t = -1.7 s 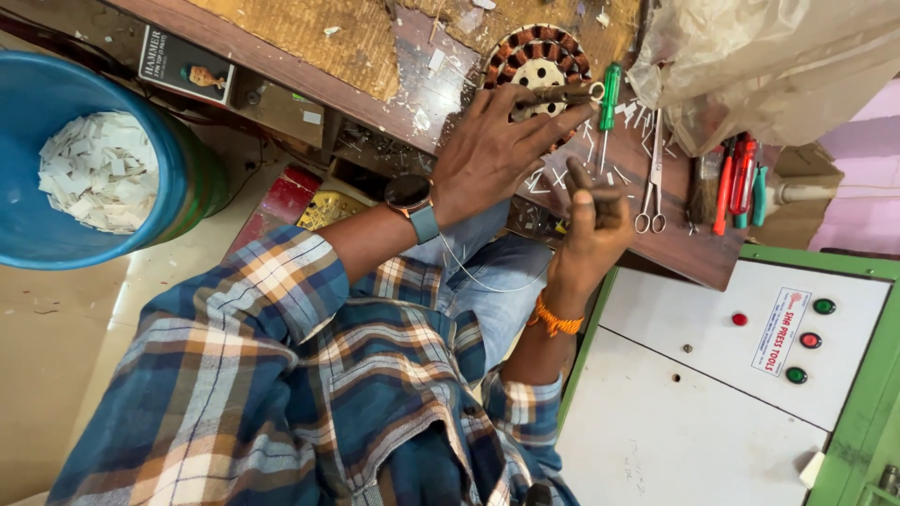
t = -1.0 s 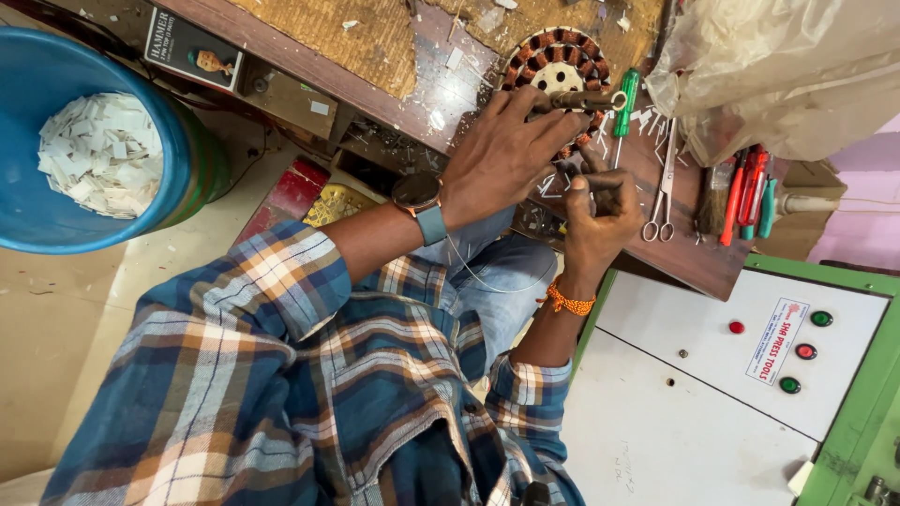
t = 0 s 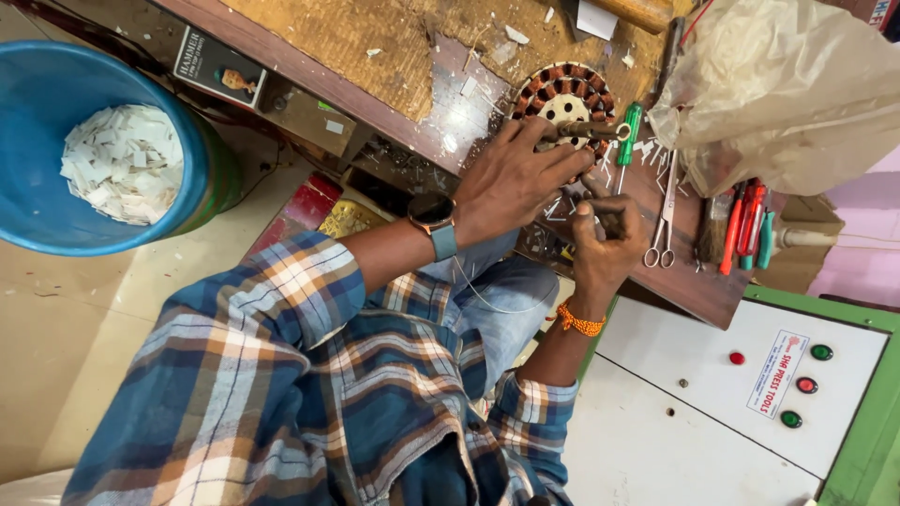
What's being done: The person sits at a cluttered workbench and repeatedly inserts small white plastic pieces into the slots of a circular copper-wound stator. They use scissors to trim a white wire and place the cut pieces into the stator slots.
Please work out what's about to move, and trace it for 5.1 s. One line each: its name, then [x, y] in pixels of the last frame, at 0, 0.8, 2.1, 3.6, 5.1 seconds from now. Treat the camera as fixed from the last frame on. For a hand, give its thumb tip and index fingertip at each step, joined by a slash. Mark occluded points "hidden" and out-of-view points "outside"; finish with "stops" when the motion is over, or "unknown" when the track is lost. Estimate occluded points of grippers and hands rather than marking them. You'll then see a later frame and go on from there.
left hand: [550, 182]/[588, 151] [558, 193]/[583, 161] [559, 184]/[560, 176] stops
right hand: [582, 200]/[591, 208] [576, 202]/[588, 203] [604, 223]/[614, 208] [542, 276]/[547, 233] [553, 255]/[554, 231]

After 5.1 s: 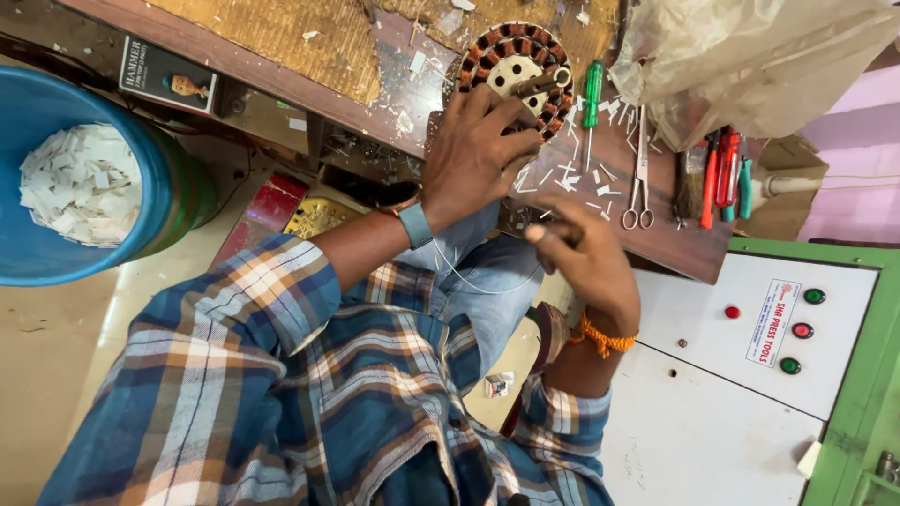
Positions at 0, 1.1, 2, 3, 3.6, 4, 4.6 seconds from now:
round copper-wound stator: [515, 80] [515, 81] [519, 79] [513, 75] [513, 78] [509, 96] [515, 102]
left hand: [533, 159]/[530, 146] [525, 155]/[527, 142] [528, 158]/[527, 151] [466, 267]/[469, 255] [507, 87]/[504, 52] [497, 60]/[530, 56] [527, 80]/[554, 73]
right hand: [531, 228]/[530, 204] [552, 190]/[588, 147] [585, 195]/[577, 193] [563, 476]/[481, 471] [642, 326]/[624, 328] [633, 319]/[615, 318] [638, 297]/[615, 292]

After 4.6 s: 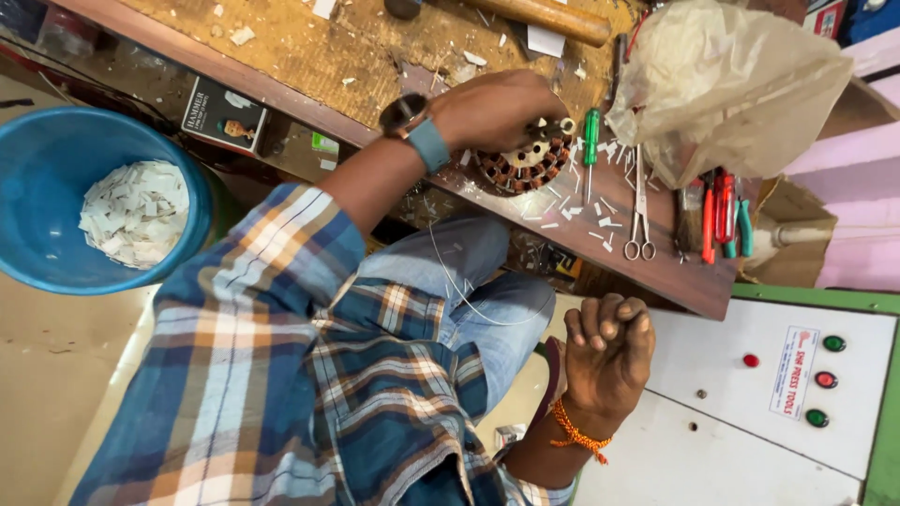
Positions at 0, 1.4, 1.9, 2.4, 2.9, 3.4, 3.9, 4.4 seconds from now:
left hand: [533, 128]/[557, 122] [564, 138]/[621, 82] [547, 77]/[559, 42] [519, 137]/[541, 95] [550, 130]/[574, 28] [469, 146]/[472, 104] [488, 120]/[494, 85] [466, 326]/[475, 324]
right hand: [642, 324]/[619, 320] [620, 280]/[609, 273] [621, 201]/[614, 196] [628, 275]/[618, 268] [642, 293]/[631, 286] [632, 308]/[624, 301] [574, 312]/[564, 307] [572, 334]/[555, 329]

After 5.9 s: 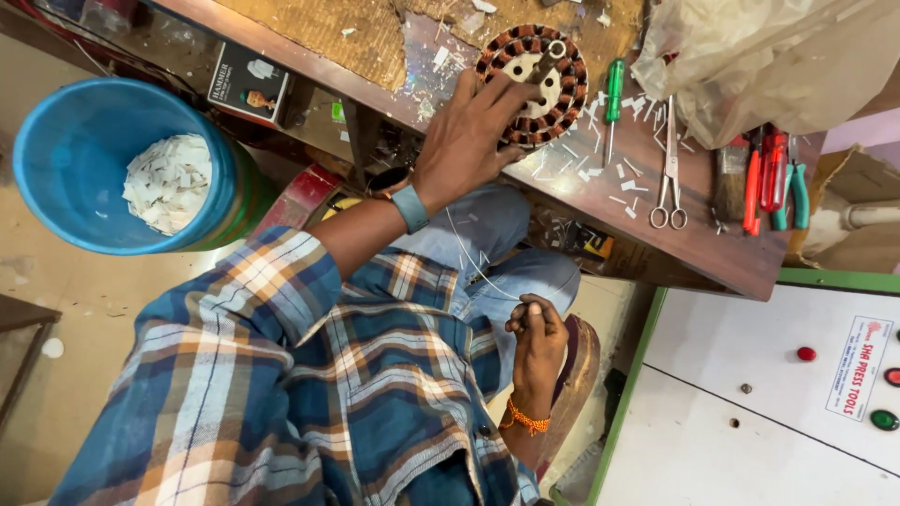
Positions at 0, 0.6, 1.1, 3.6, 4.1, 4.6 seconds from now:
thin white wire: [478, 271] [473, 262] [469, 255] [473, 269] stops
left hand: [519, 153]/[532, 91] [527, 126]/[527, 114] [511, 156]/[532, 102] unknown
right hand: [533, 305]/[522, 300] [530, 303]/[520, 298] [513, 299]/[502, 295] [530, 437]/[490, 417] [431, 457]/[369, 457] [491, 452]/[450, 473]

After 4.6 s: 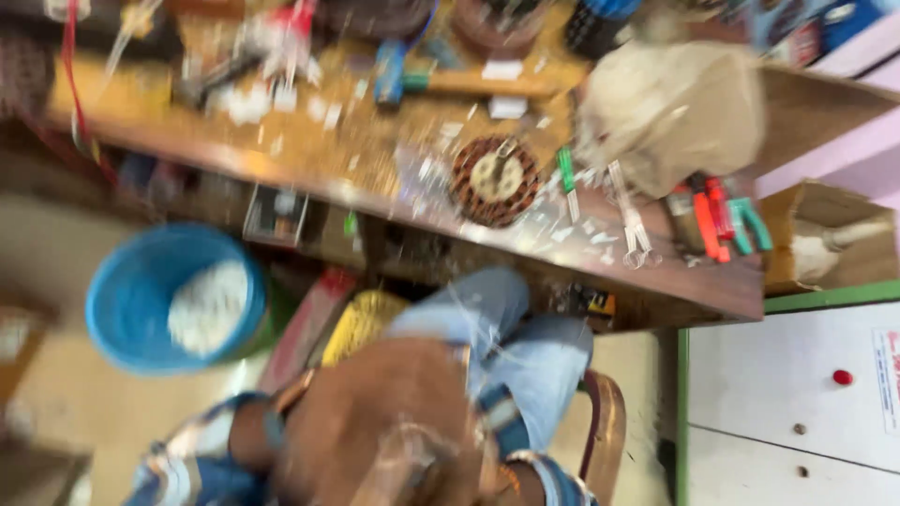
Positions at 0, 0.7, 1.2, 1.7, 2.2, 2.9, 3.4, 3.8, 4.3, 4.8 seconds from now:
thin white wire: [485, 340] [485, 340] [485, 340] [485, 340] [485, 340] [498, 319] [516, 336] [529, 379] [548, 337] [582, 344]
left hand: [328, 464]/[451, 426] [463, 211]/[458, 203] [490, 242]/[484, 227] [507, 386]/[519, 375] [503, 340]/[504, 333] [494, 264]/[485, 248] [513, 339]/[519, 350] [528, 345]/[538, 351] [557, 338]/[564, 340] [593, 350]/[596, 349]
right hand: [525, 495]/outside [620, 339]/[573, 348] [660, 355]/[654, 330] [617, 400]/[608, 369] unknown

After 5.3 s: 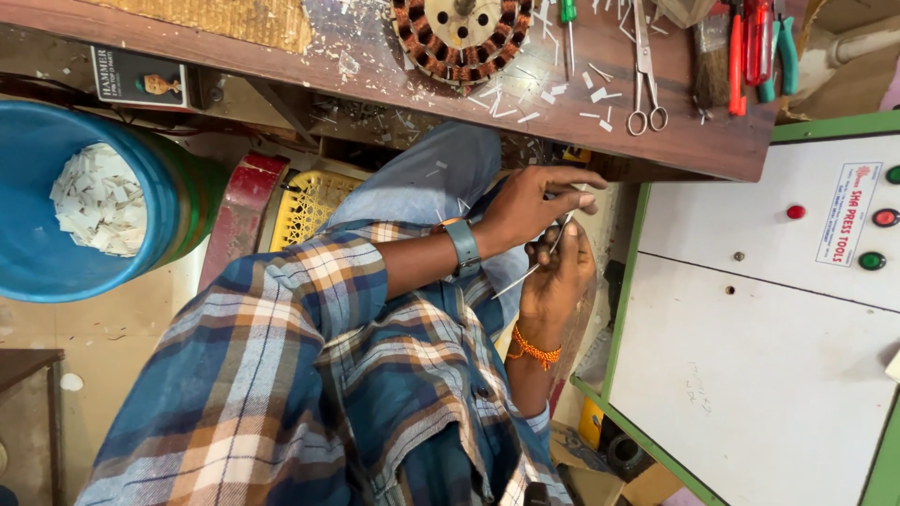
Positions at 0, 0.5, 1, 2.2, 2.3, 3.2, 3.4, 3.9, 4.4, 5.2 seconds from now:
thin white wire: [541, 260] [582, 219] [592, 230] [611, 175] [612, 173] [759, 35] [746, 18] [731, 100] [715, 94] [704, 90]
steel scissors: [644, 70] [644, 70] [644, 70] [647, 60] [649, 71] [632, 192] [622, 182] [617, 162] [619, 168] [621, 171]
left hand: [592, 202]/[609, 174] [587, 200]/[602, 170] [572, 226]/[573, 224] [540, 214]/[547, 216] [547, 216]/[557, 211] [621, 108]/[627, 103] [615, 100]/[620, 97] [593, 112]/[603, 107] [604, 104]/[604, 105] [603, 95]/[604, 96]
right hand: [573, 228]/[562, 225] [581, 237]/[580, 229] [613, 237]/[612, 231] [656, 119]/[669, 101] [650, 133]/[669, 110] [594, 259]/[595, 216] [583, 259]/[580, 205] [594, 244]/[587, 203] [595, 252]/[586, 212] [598, 254]/[591, 214]

